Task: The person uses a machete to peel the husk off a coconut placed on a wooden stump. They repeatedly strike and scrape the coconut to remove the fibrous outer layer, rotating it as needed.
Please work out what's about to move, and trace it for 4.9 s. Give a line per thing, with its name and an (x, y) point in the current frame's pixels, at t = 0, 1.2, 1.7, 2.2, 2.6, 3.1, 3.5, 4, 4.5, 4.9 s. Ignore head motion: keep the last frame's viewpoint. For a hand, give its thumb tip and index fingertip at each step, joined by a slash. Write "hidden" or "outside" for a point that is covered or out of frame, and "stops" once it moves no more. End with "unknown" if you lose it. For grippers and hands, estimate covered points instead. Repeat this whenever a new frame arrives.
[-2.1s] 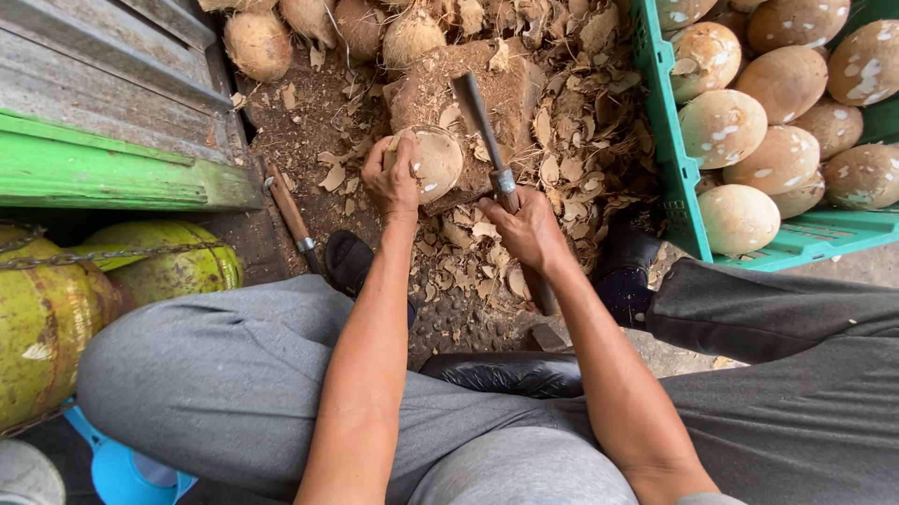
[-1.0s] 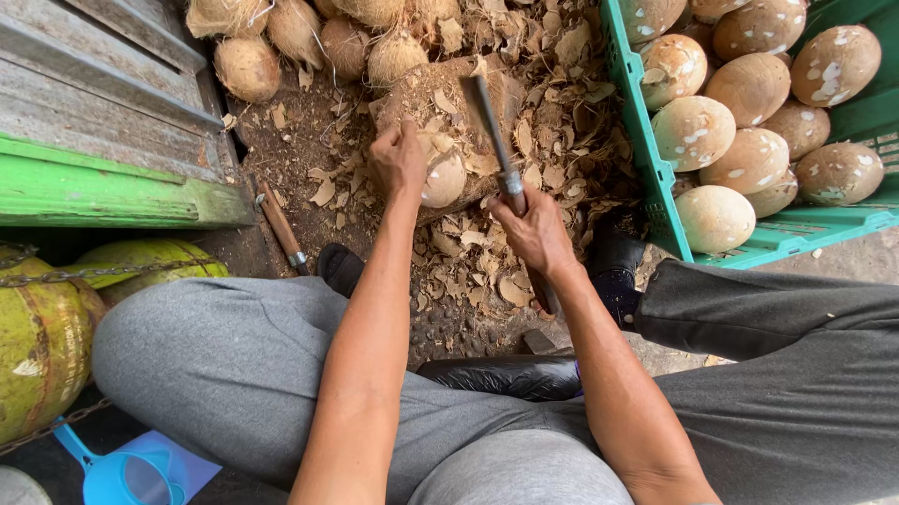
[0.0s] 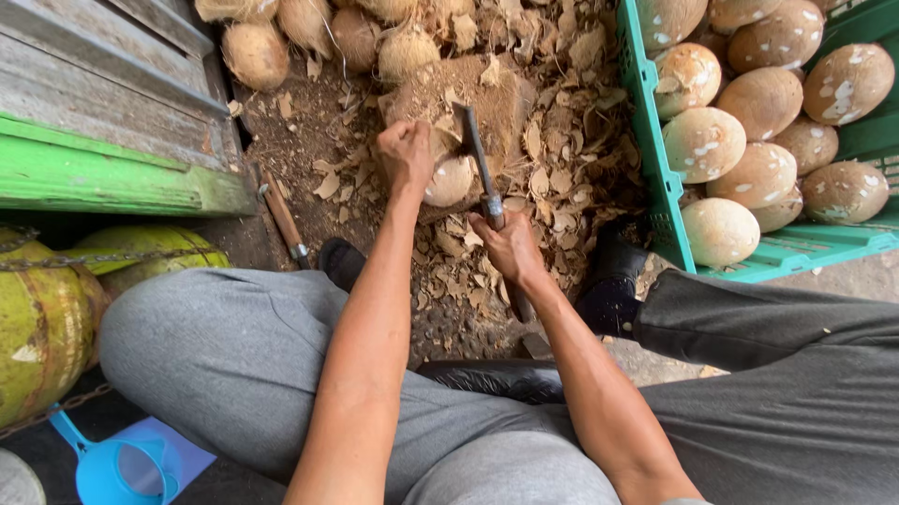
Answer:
partly peeled coconut: (440, 170) (435, 166) (429, 180) (436, 178) (428, 184) (424, 180) (429, 172) (424, 171) (418, 181) (425, 174)
machete with dark wooden handle: (494, 208) (498, 207) (490, 207) (493, 213) (492, 228) (490, 214) (496, 201) (500, 184) (489, 210) (481, 220)
left hand: (419, 124)/(422, 148) (411, 131)/(417, 145) (416, 133)/(406, 138) (413, 142)/(408, 145) (413, 161)/(408, 158) (418, 148)/(401, 154) (416, 142)/(396, 139) (411, 145)/(397, 149) (405, 157)/(397, 153) (420, 152)/(403, 143)
right hand: (471, 213)/(485, 238) (479, 224)/(487, 241) (470, 215)/(494, 239) (472, 227)/(480, 246) (466, 242)/(479, 254) (468, 221)/(486, 246) (476, 209)/(488, 231) (472, 202)/(487, 226) (469, 230)/(478, 236) (462, 234)/(467, 243)

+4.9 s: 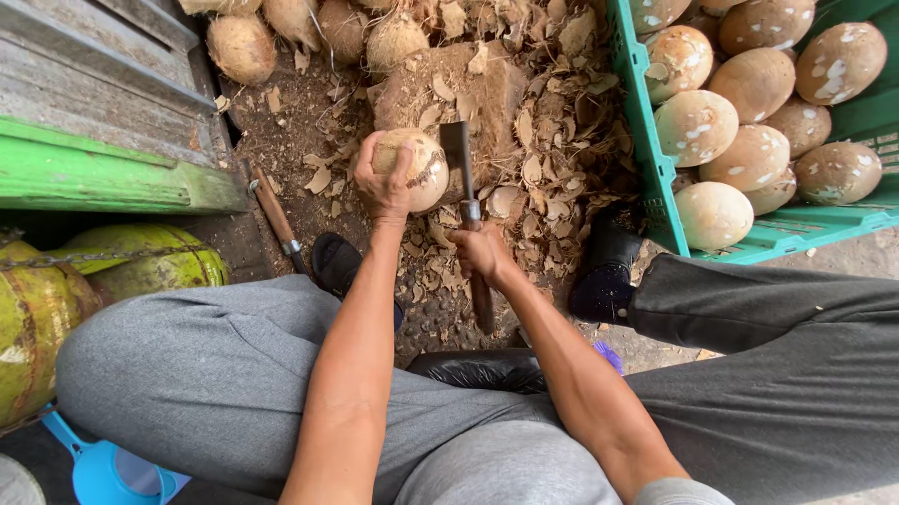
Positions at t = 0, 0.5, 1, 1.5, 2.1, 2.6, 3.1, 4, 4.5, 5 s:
partly peeled coconut: (413, 170) (405, 174) (404, 166) (403, 170) (412, 172) (402, 167) (409, 174) (411, 185) (408, 180) (396, 190)
machete with dark wooden handle: (471, 215) (478, 214) (524, 184) (484, 190) (483, 201) (462, 209) (470, 212) (477, 212) (484, 194) (490, 221)
left hand: (406, 148)/(390, 139) (382, 153)/(381, 148) (375, 132)/(367, 148) (378, 142)/(371, 161) (391, 142)/(381, 169) (367, 143)/(374, 170) (374, 148)/(374, 162) (395, 149)/(387, 164) (391, 154)/(356, 168) (388, 165)/(365, 174)
right hand: (452, 230)/(456, 238) (460, 233)/(472, 243) (510, 199)/(516, 213) (466, 202)/(484, 224) (470, 218)/(477, 218) (458, 215)/(467, 230) (456, 219)/(462, 231) (462, 225)/(471, 239) (458, 207)/(472, 226) (475, 239)/(490, 249)

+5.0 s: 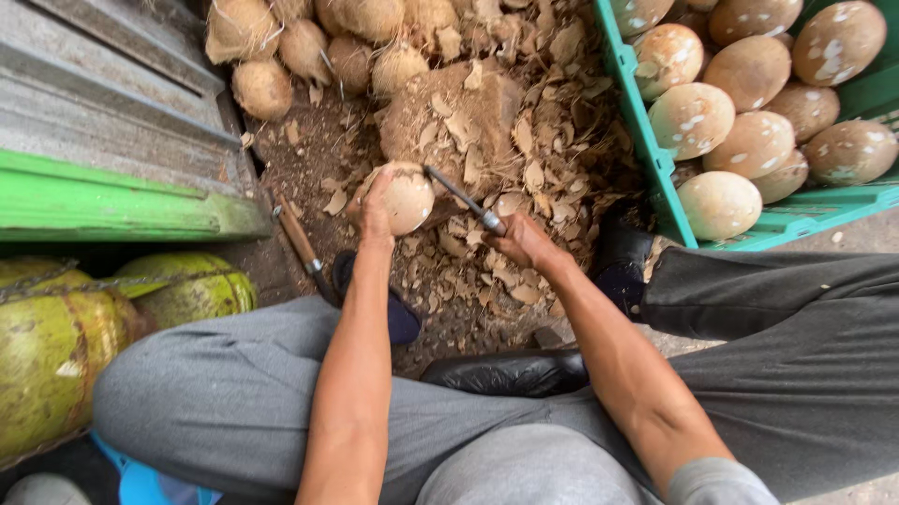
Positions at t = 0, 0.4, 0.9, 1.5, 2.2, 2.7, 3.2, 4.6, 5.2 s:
partly peeled coconut: (399, 198) (411, 183) (417, 177) (421, 177) (428, 172) (429, 172) (428, 180) (416, 187) (414, 186)
machete with dark wooden handle: (493, 223) (511, 198) (493, 186) (476, 210) (477, 203) (502, 180) (486, 197) (478, 209) (482, 196)
left hand: (389, 174)/(369, 184) (428, 168)/(384, 148) (385, 134)/(397, 146) (391, 129)/(407, 147) (403, 132)/(411, 144) (410, 134)/(412, 146) (410, 137)/(413, 147) (388, 152)/(391, 159) (383, 147)/(392, 159)
right hand: (478, 242)/(494, 252) (497, 211)/(509, 222) (470, 204)/(482, 220) (453, 212)/(474, 237) (455, 199)/(477, 227) (472, 198)/(484, 224) (468, 210)/(484, 235) (463, 221)/(479, 243) (468, 212)/(484, 231)

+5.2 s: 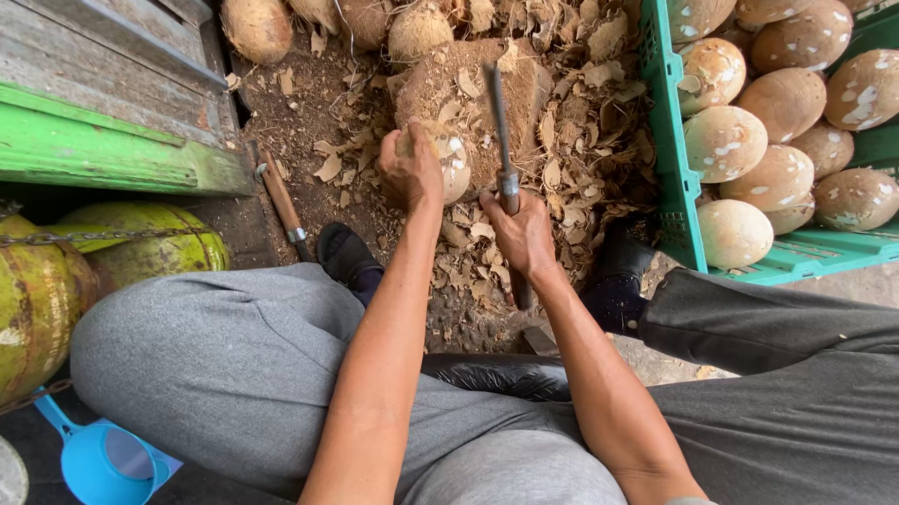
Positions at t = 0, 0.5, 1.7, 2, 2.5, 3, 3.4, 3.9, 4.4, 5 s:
machete with dark wooden handle: (508, 184) (500, 192) (498, 195) (482, 201) (494, 191) (512, 173) (488, 205) (486, 215) (483, 212) (495, 203)
left hand: (412, 117)/(417, 132) (425, 115)/(409, 117) (407, 120)/(408, 134) (411, 115)/(411, 131) (412, 118)/(412, 135) (416, 113)/(417, 128) (410, 121)/(408, 136) (422, 126)/(406, 139) (432, 128)/(404, 134) (432, 138)/(405, 124)
right hand: (491, 199)/(506, 221) (478, 210)/(486, 220) (481, 218)/(489, 228) (465, 218)/(475, 231) (471, 197)/(485, 216) (485, 193)/(497, 217) (466, 226)/(473, 239) (466, 228)/(475, 245) (462, 224)/(469, 238) (477, 227)/(491, 231)

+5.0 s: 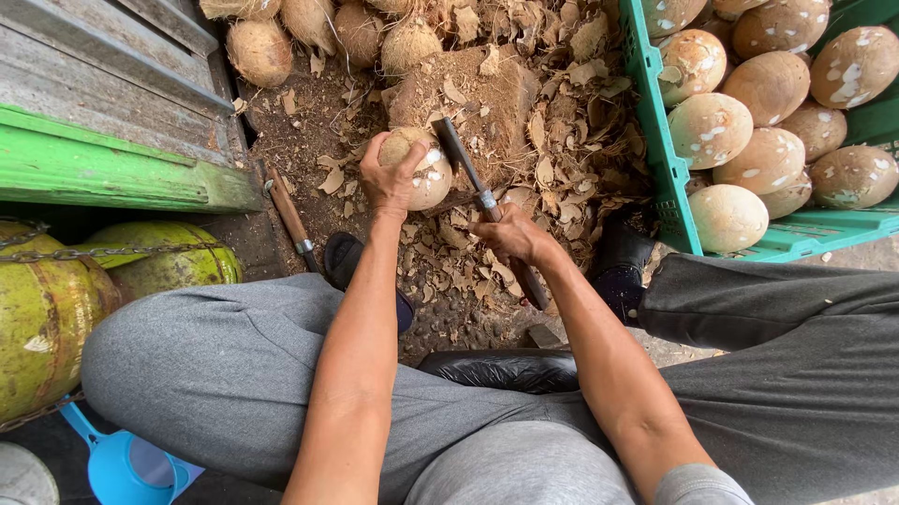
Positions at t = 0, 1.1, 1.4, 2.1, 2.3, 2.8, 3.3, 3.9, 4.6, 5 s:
machete with dark wooden handle: (487, 203) (501, 177) (491, 173) (493, 189) (486, 203) (486, 193) (483, 206) (483, 203) (490, 190) (487, 203)
left hand: (421, 144)/(395, 133) (398, 136)/(387, 139) (395, 139)/(394, 144) (412, 150)/(394, 156) (391, 131)/(380, 162) (391, 152)/(389, 157) (395, 145)/(390, 160) (413, 147)/(403, 153) (407, 150)/(390, 163) (401, 148)/(393, 161)
right hand: (472, 228)/(485, 231) (469, 190)/(482, 215) (465, 187)/(476, 214) (475, 205)/(487, 218) (468, 216)/(477, 225) (464, 211)/(483, 226) (471, 224)/(484, 241) (475, 224)/(489, 238) (468, 209)/(485, 229) (471, 221)/(482, 231)

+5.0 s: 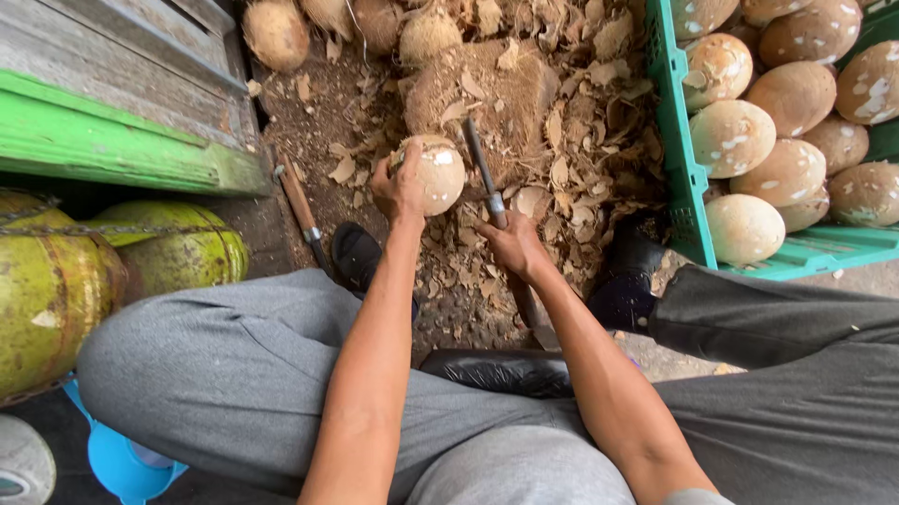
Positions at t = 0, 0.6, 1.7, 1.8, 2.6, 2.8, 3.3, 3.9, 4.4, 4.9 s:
machete with dark wooden handle: (496, 208) (497, 204) (494, 204) (502, 195) (487, 199) (489, 195) (490, 185) (501, 184) (498, 209) (498, 198)
left hand: (412, 149)/(403, 160) (396, 146)/(409, 166) (409, 128)/(416, 144) (408, 125)/(417, 148) (410, 122)/(417, 148) (408, 122)/(418, 140) (408, 127)/(414, 136) (413, 133)/(420, 141) (407, 130)/(415, 140) (408, 134)/(408, 147)
right hand: (479, 225)/(490, 235) (485, 228)/(491, 219) (473, 215)/(495, 240) (482, 206)/(499, 235) (467, 209)/(483, 231) (471, 209)/(484, 231) (472, 202)/(486, 226) (480, 201)/(496, 226) (480, 229)/(488, 244) (474, 207)/(486, 231)

